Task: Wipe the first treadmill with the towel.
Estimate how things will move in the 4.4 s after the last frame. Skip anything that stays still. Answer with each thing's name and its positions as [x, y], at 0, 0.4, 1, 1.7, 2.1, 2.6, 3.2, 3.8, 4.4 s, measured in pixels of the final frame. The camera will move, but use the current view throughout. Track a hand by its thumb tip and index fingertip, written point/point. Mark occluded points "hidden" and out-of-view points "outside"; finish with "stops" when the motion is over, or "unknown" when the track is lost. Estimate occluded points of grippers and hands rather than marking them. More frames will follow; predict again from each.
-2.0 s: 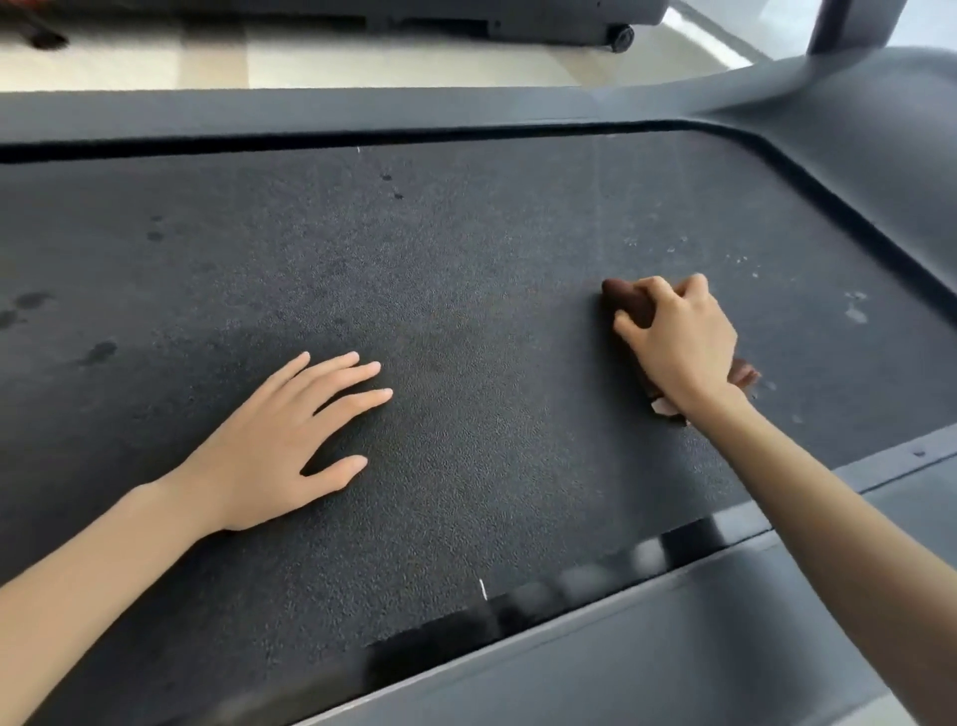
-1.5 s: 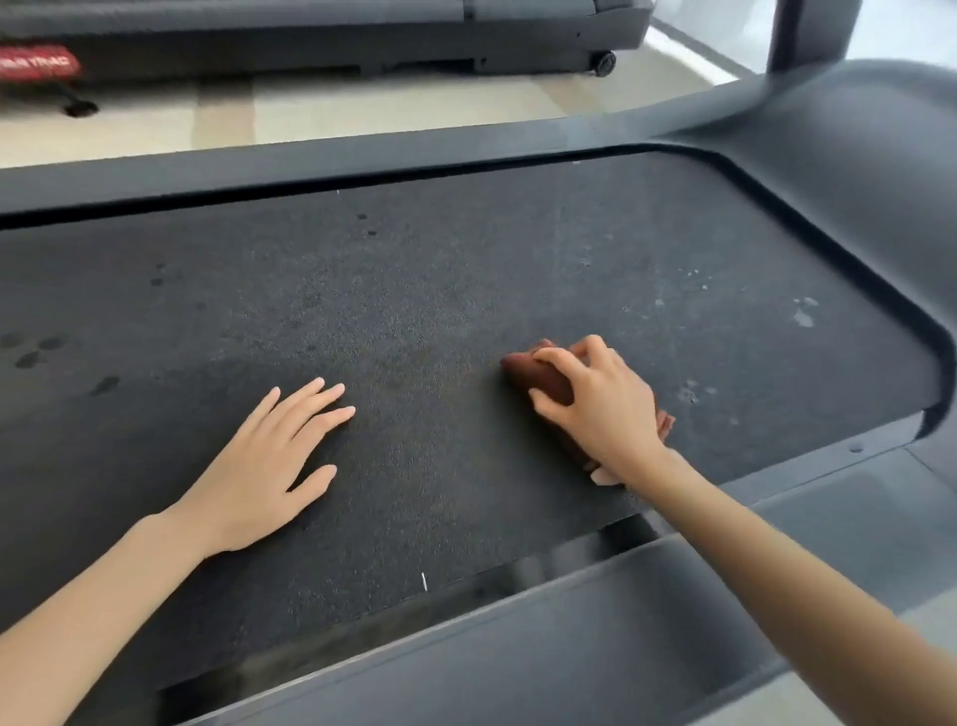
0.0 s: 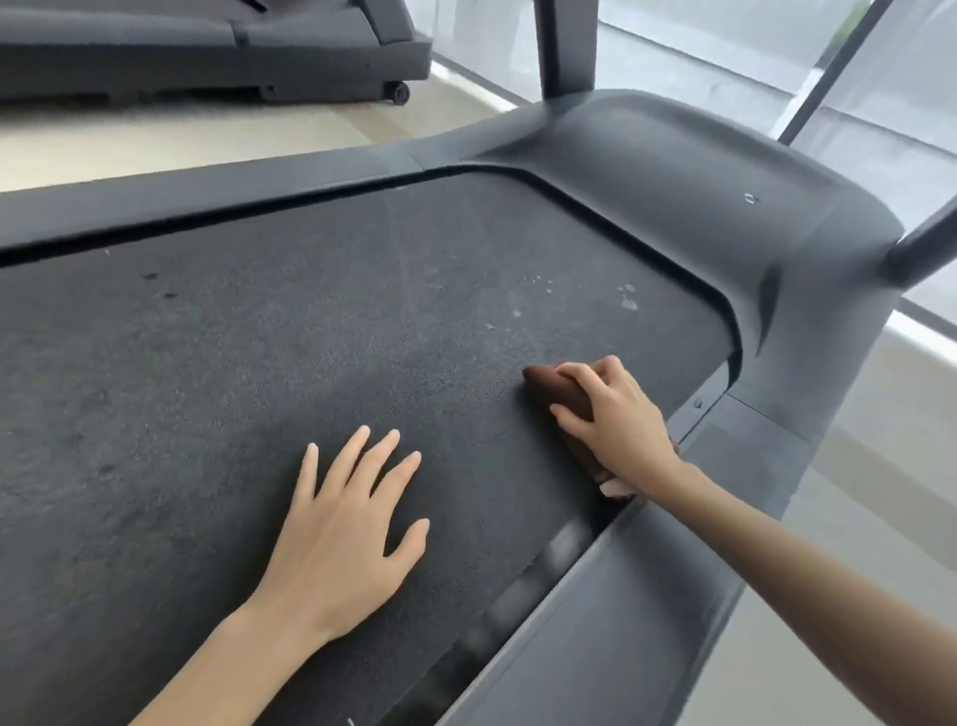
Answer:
brown towel: [580, 416] [638, 360] [670, 306] [555, 313] [641, 276] [602, 306] [337, 386] [358, 378] outside
left hand: [424, 518]/[415, 456] [547, 417]/[540, 369] [548, 398]/[556, 370] [545, 402]/[555, 372] [485, 431]/[495, 391] [474, 429]/[476, 390] [280, 555]/[253, 503] outside/[64, 670] unknown
right hand: [552, 404]/[555, 364] [610, 345]/[621, 319] [634, 287]/[647, 270] [524, 300]/[527, 274] [609, 261]/[622, 246] [570, 288]/[575, 268] [278, 392]/[287, 360] [299, 375]/[309, 343] outside

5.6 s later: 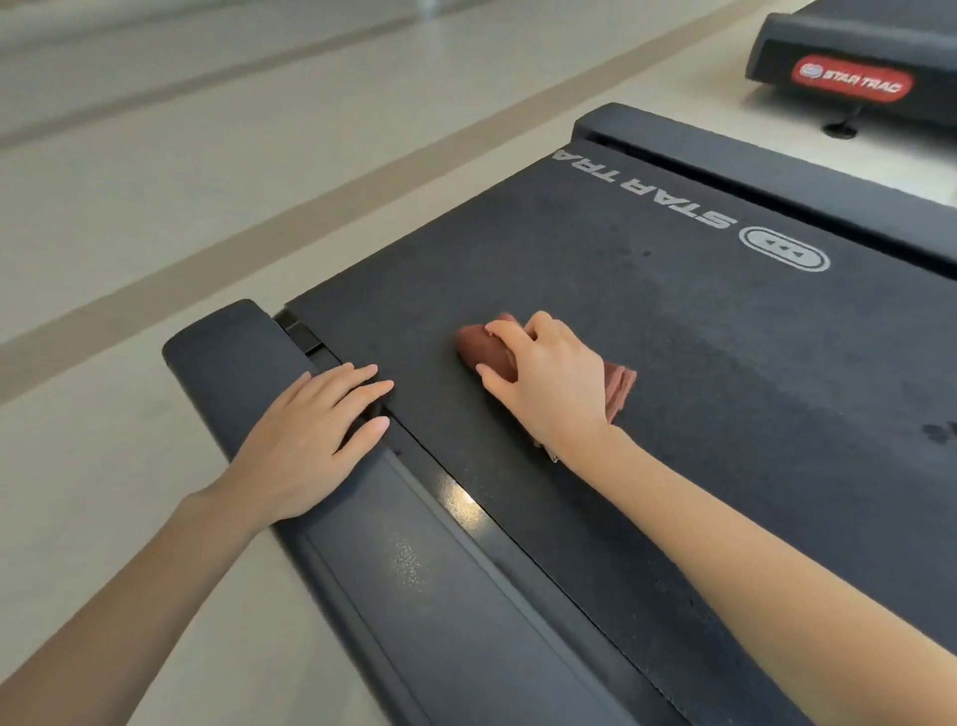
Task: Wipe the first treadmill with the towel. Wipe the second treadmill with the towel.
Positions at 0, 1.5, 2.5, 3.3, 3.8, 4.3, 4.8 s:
brown towel: [531, 374] hidden hidden hidden outside outside outside

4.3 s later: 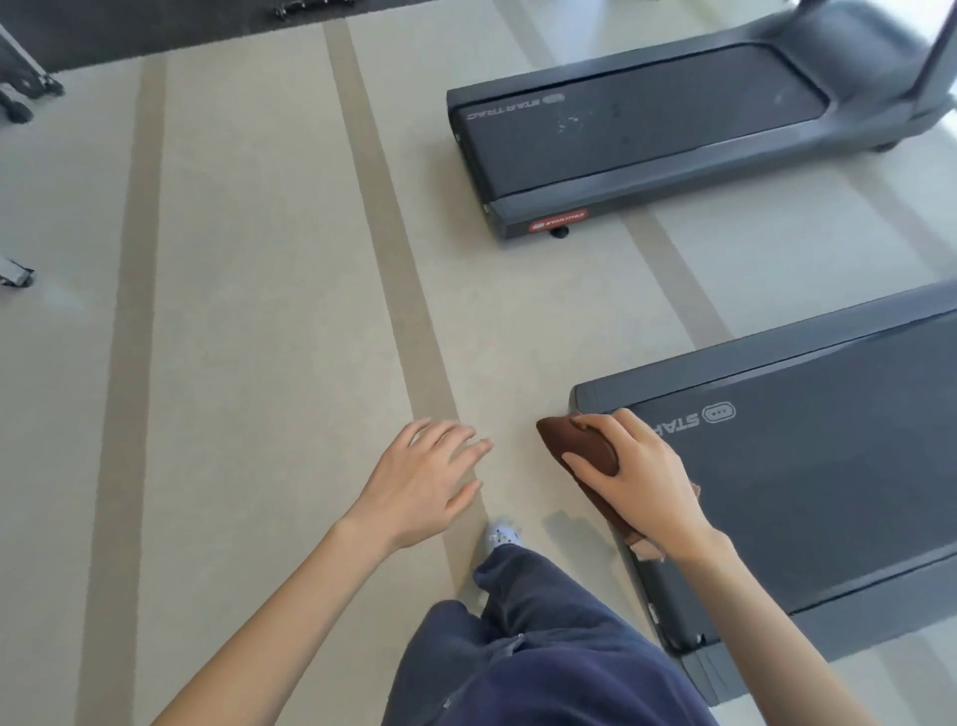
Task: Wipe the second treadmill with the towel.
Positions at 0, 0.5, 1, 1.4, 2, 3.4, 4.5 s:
brown towel: [604, 475] [551, 399] [491, 325] [557, 307] [680, 240] [730, 239] [702, 393]
left hand: [476, 477]/[481, 447] [447, 364]/[464, 339] [422, 275]/[445, 262] [493, 238]/[511, 238] [655, 171]/[683, 173] [798, 213]/[816, 230] [749, 360]/[744, 377]
right hand: [567, 454]/[574, 421] [527, 375]/[543, 355] [480, 299]/[505, 287] [552, 284]/[577, 280] [682, 219]/[705, 223] [756, 233]/[766, 253] [719, 391]/[723, 411]

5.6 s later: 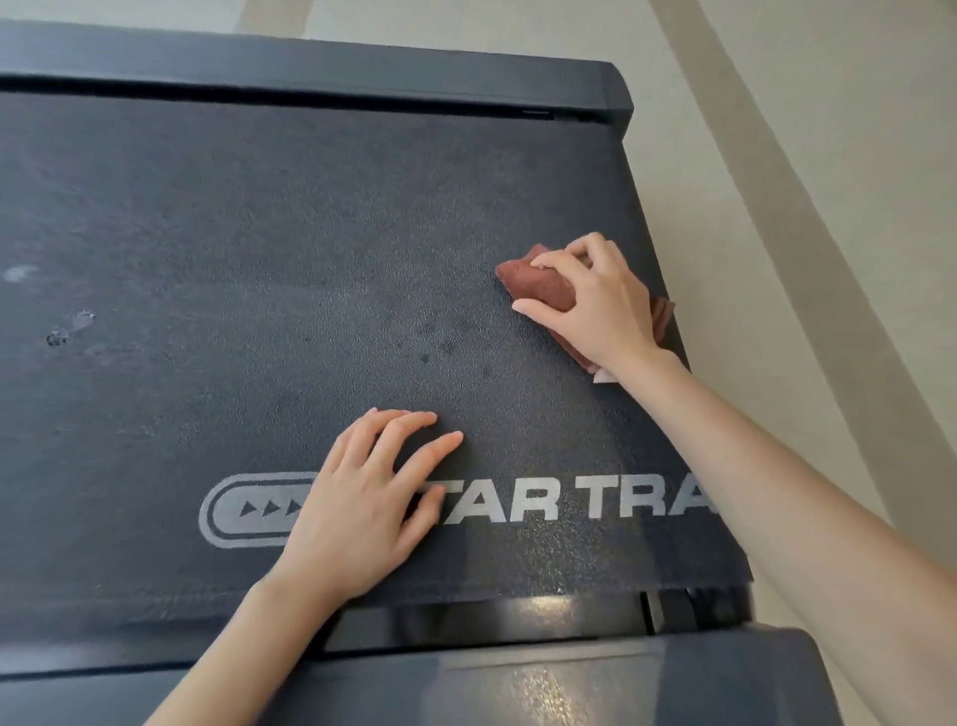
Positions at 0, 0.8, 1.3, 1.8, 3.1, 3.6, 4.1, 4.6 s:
brown towel: [571, 302] [534, 320] [420, 492] [449, 294] [401, 507] [387, 301] [383, 481] [303, 277]
left hand: [436, 479]/[448, 434] [377, 515]/[390, 464] [267, 494]/[260, 431] [268, 494]/[262, 432] [271, 497]/[262, 432] [269, 493]/[263, 431] [245, 495]/[252, 432] [130, 475]/[144, 419]
right hand: [515, 298]/[534, 262] [476, 310]/[489, 282] [368, 538]/[359, 481] [387, 290]/[400, 256] [349, 555]/[346, 506] [320, 298]/[332, 266] [327, 516]/[319, 471] [237, 275]/[249, 243]

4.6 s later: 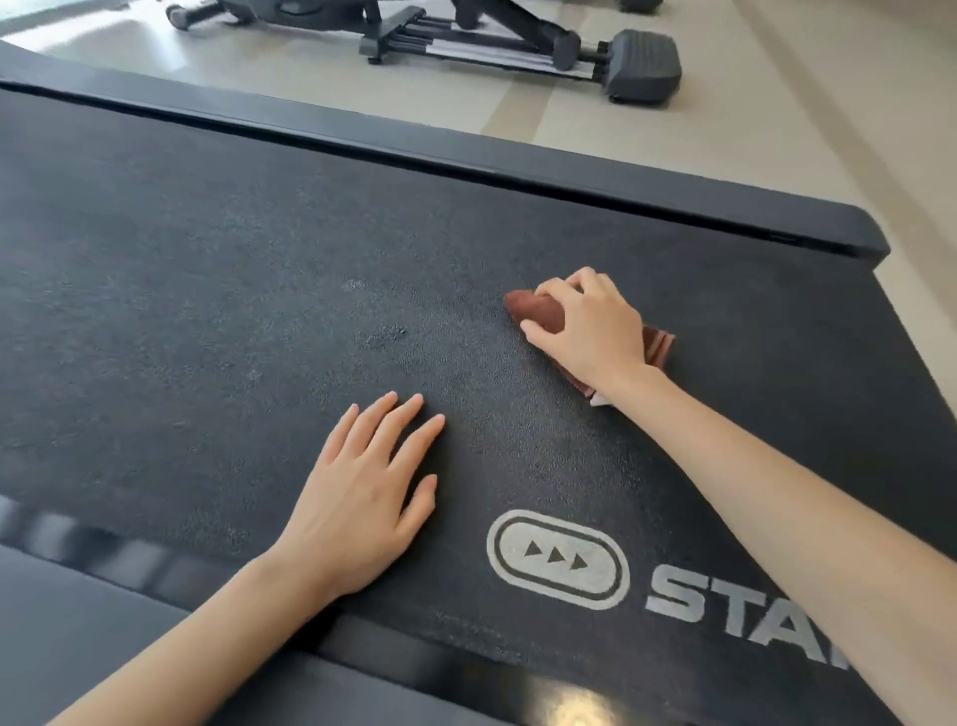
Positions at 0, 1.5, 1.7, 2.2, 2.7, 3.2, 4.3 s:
brown towel: [577, 335] [407, 463] [408, 438] [382, 366] [399, 326] [273, 451] [312, 294]
left hand: [432, 474]/[432, 426] [249, 454]/[270, 416] [246, 453]/[268, 413] [218, 428]/[229, 387] [217, 435]/[227, 397] [146, 434]/[166, 407] [103, 450]/[146, 405]
right hand: [524, 321]/[536, 296] [351, 496]/[357, 450] [345, 461]/[355, 418] [322, 370]/[336, 339] [338, 316]/[349, 289] [207, 492]/[210, 446] [244, 289]/[264, 263]

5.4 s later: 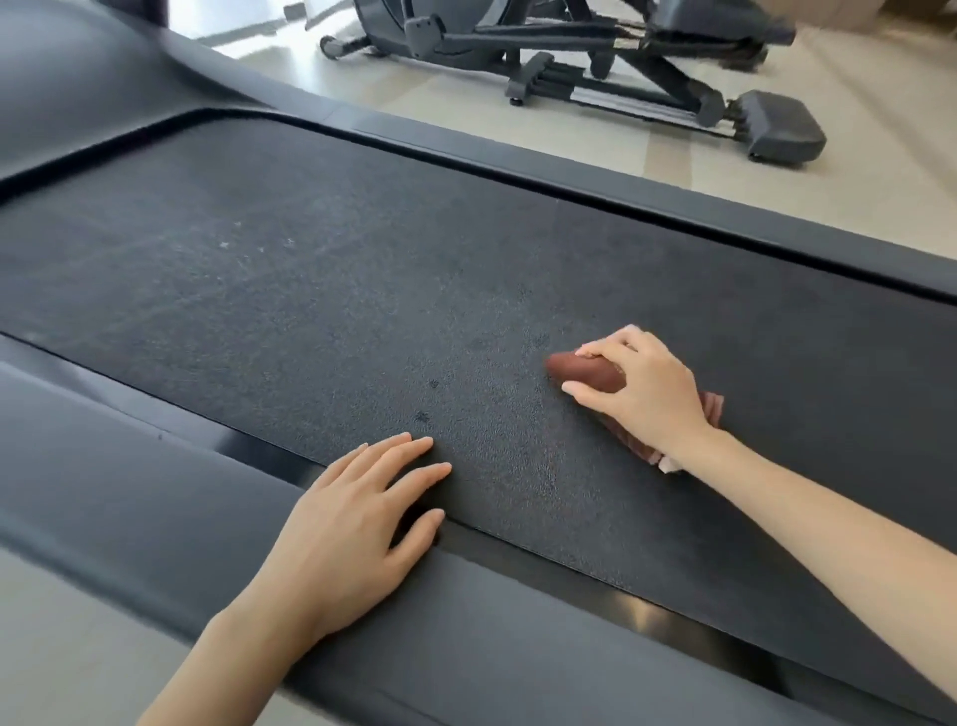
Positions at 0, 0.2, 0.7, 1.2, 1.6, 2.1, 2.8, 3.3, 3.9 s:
brown towel: [622, 398] [581, 317] [488, 442] [455, 381] [506, 347] [479, 484] [514, 484] [476, 388] [501, 283]
left hand: [439, 509]/[447, 475] [429, 500]/[433, 466] [329, 435]/[329, 400] [323, 433]/[324, 400] [322, 432]/[326, 399] [321, 437]/[326, 398] [318, 443]/[325, 396] [325, 435]/[329, 395] [340, 431]/[342, 380]
right hand: [566, 385]/[574, 361] [528, 298]/[544, 285] [434, 476]/[431, 435] [396, 387]/[407, 358] [449, 343]/[450, 314] [458, 535]/[425, 500] [481, 521]/[463, 478] [428, 412]/[425, 376] [447, 263]/[462, 246]

